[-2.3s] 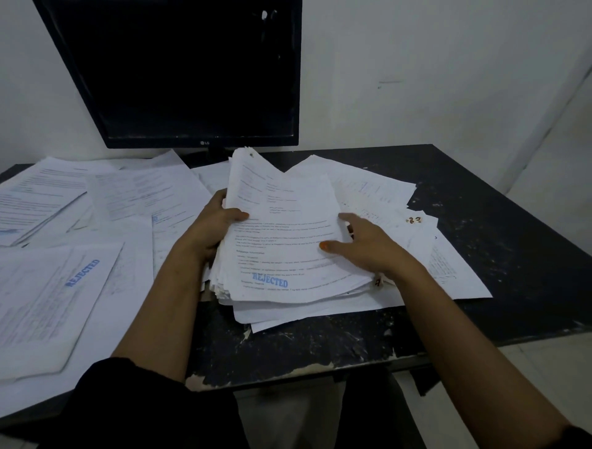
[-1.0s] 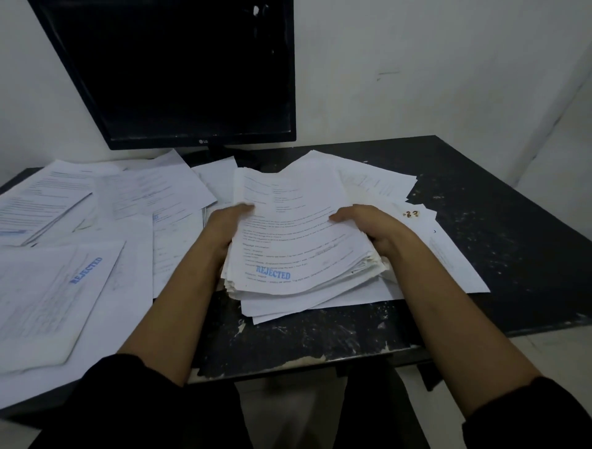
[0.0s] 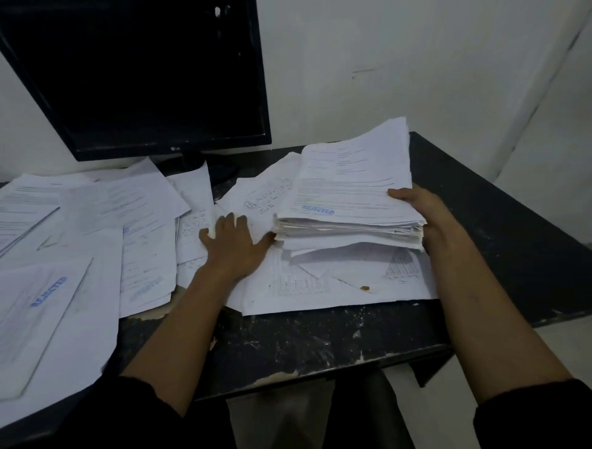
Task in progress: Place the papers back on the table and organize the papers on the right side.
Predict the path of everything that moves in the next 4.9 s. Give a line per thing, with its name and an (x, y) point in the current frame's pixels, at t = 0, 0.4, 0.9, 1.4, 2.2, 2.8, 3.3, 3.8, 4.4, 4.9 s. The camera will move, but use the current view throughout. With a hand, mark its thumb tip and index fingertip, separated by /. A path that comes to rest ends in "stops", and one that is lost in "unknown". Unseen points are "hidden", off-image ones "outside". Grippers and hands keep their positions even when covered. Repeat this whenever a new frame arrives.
thick paper stack stamped REJECTED: (350, 190) (328, 215) (320, 222) (338, 224) (346, 246) (335, 253) (355, 223) (355, 217) (341, 239) (338, 243)
loose sheet with printed tables: (342, 282) (342, 282) (342, 282) (373, 306) (411, 324) (406, 331) (364, 302) (364, 302) (381, 319) hidden
left hand: (270, 229)/(244, 217) (239, 208)/(237, 209) (265, 222)/(238, 200) (248, 214)/(238, 202) (235, 239)/(230, 206) (236, 220)/(238, 209) (257, 238)/(249, 218) (255, 232)/(250, 226) (254, 232)/(235, 216) (245, 207)/(230, 201)
right hand: (387, 195)/(381, 184) (362, 193)/(354, 187) (348, 196)/(349, 176) (374, 207)/(367, 203) (373, 218)/(370, 202) (368, 230)/(361, 208) (392, 219)/(388, 213) (386, 210)/(379, 194) (364, 210)/(370, 191) (376, 226)/(366, 207)

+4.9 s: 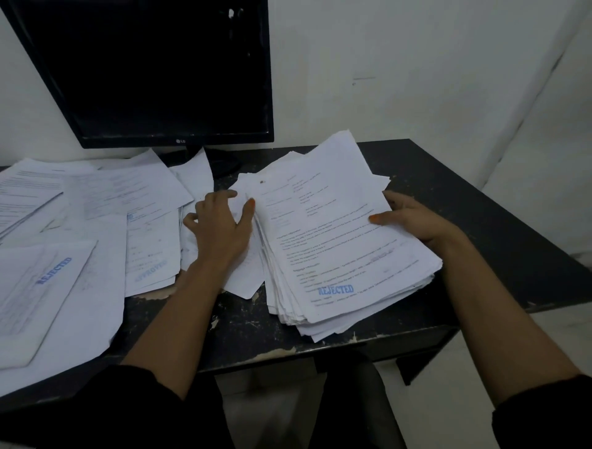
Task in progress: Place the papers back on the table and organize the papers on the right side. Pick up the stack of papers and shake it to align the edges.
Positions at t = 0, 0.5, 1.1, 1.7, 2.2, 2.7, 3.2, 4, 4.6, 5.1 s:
thick paper stack stamped REJECTED: (335, 236) (309, 190) (275, 133) (269, 138) (279, 146) (277, 142) (278, 143) (276, 144) (283, 100) (282, 135)
left hand: (249, 198)/(234, 192) (256, 176)/(252, 166) (230, 108)/(207, 92) (232, 98)/(197, 70) (364, 19)/outside (344, 41)/outside outside (229, 111)/(224, 103) (244, 65)/(230, 59) (236, 103)/(233, 100)
right hand: (371, 221)/(362, 204) (355, 190)/(362, 157) (331, 138)/(345, 113) (315, 101)/(330, 72) (316, 95)/(330, 68) (316, 89)/(332, 60) (321, 84)/(345, 50) (321, 105)/(331, 91) (316, 80)/(330, 69) (316, 201)/(316, 180)

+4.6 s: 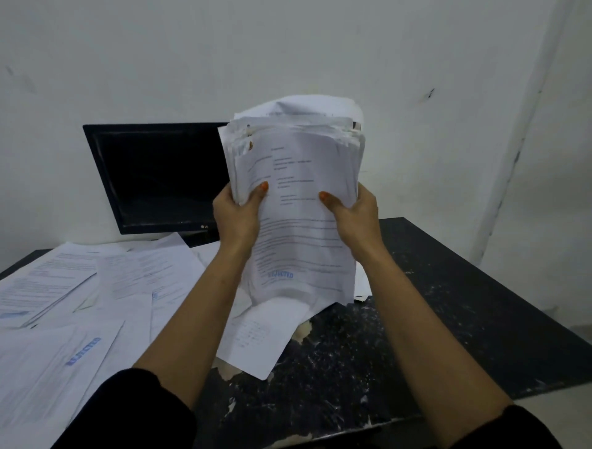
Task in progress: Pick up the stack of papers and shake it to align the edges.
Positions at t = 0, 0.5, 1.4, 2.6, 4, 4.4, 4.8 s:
thick paper stack stamped REJECTED: (296, 204) (295, 228) (309, 216) (302, 213) (304, 232) stops
left hand: (268, 182)/(257, 177) (259, 207)/(257, 204) (281, 266)/(276, 253) (265, 178)/(255, 171) (349, 135)/(347, 134) (353, 130)/(352, 128) (361, 143)/(349, 158)
right hand: (321, 191)/(331, 182) (325, 282)/(323, 262) (341, 253)/(343, 240) (332, 181)/(344, 170) (331, 202)/(347, 184) (331, 202)/(352, 180) (328, 213)/(344, 201)

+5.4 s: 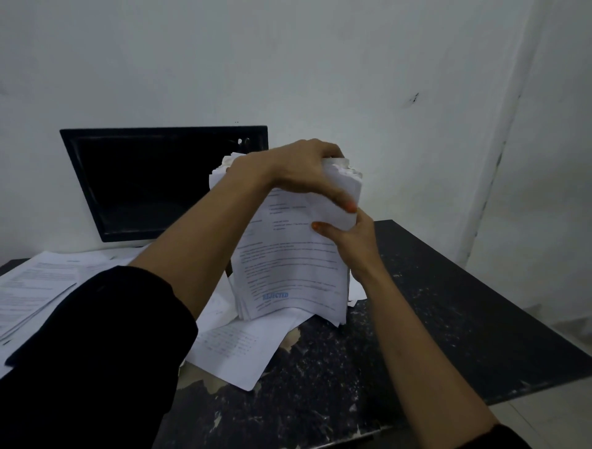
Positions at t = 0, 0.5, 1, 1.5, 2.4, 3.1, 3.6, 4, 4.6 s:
thick paper stack stamped REJECTED: (290, 243) (294, 244) (290, 242) (293, 241) (292, 244) (295, 244) (303, 233) (312, 224) (313, 241)
left hand: (357, 204)/(346, 170) (328, 203)/(328, 183) (322, 198)/(331, 166) (331, 195)/(324, 179) (264, 208)/(253, 202) (262, 219)/(252, 212) (268, 249)/(258, 233) (275, 278)/(271, 265) (274, 227)/(258, 220)
right hand: (314, 223)/(329, 205) (314, 263)/(321, 245) (315, 270)/(317, 253) (315, 278)/(320, 265) (324, 212)/(332, 198) (318, 258)/(332, 237) (328, 247)/(339, 234) (335, 237)/(347, 224) (336, 252)/(346, 242)

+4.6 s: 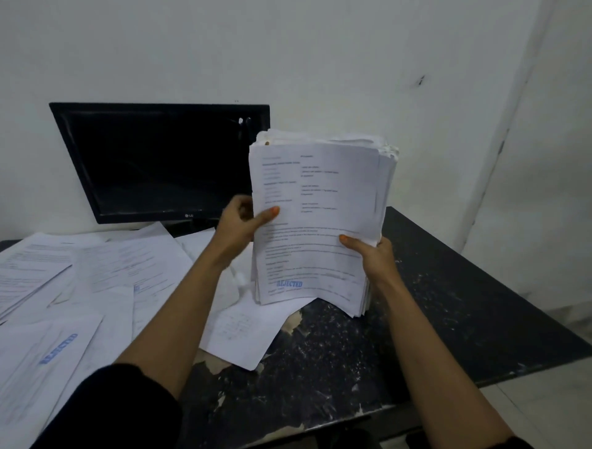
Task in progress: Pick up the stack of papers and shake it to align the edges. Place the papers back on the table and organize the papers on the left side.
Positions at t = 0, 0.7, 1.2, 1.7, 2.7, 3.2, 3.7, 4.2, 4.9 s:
thick paper stack stamped REJECTED: (317, 224) (316, 222) (316, 223) (314, 219) (375, 249) (374, 255) (372, 254) (373, 256) (361, 258)
loose handwritten sheets: (248, 319) (248, 319) (248, 319) (248, 319) (283, 276) (288, 276) (286, 270) (300, 282) (283, 293)
left hand: (277, 209)/(260, 202) (288, 175)/(284, 173) (285, 193)/(279, 188) (285, 237)/(275, 223) (285, 285)/(278, 271) (295, 271)/(253, 250) (294, 259)/(275, 237) (300, 271)/(271, 245) (287, 254)/(295, 249)
right hand: (340, 236)/(350, 226) (354, 180)/(367, 165) (345, 224)/(354, 212) (338, 235)/(350, 218) (382, 268)/(388, 257) (382, 273)/(388, 263) (384, 271)/(390, 260) (384, 270)/(391, 261) (377, 274)/(379, 261)

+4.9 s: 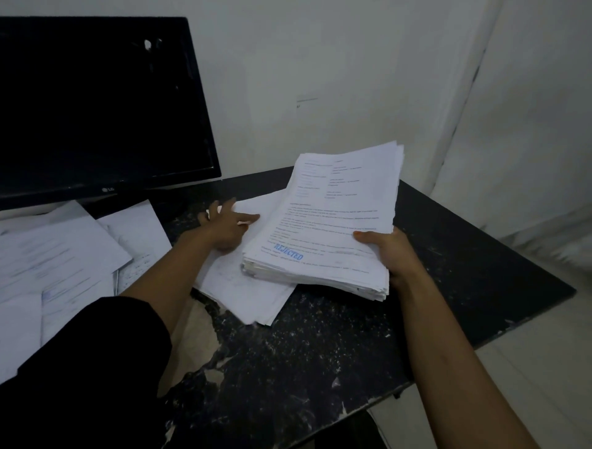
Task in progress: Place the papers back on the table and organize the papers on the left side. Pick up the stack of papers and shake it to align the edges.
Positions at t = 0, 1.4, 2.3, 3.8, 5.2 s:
thick paper stack stamped REJECTED: (333, 220) (282, 230) (270, 243) (251, 167) (256, 170)
loose handwritten sheets: (245, 273) (247, 294) (257, 313) hidden hidden
left hand: (246, 223)/(256, 215) (252, 205)/(233, 220) (255, 233)/(224, 222) (199, 191)/(182, 158) (213, 118)/(201, 116)
right hand: (353, 237)/(353, 221) (308, 234)/(304, 221) (302, 243)/(303, 233) (305, 173)/(314, 147) (297, 95)/(308, 88)

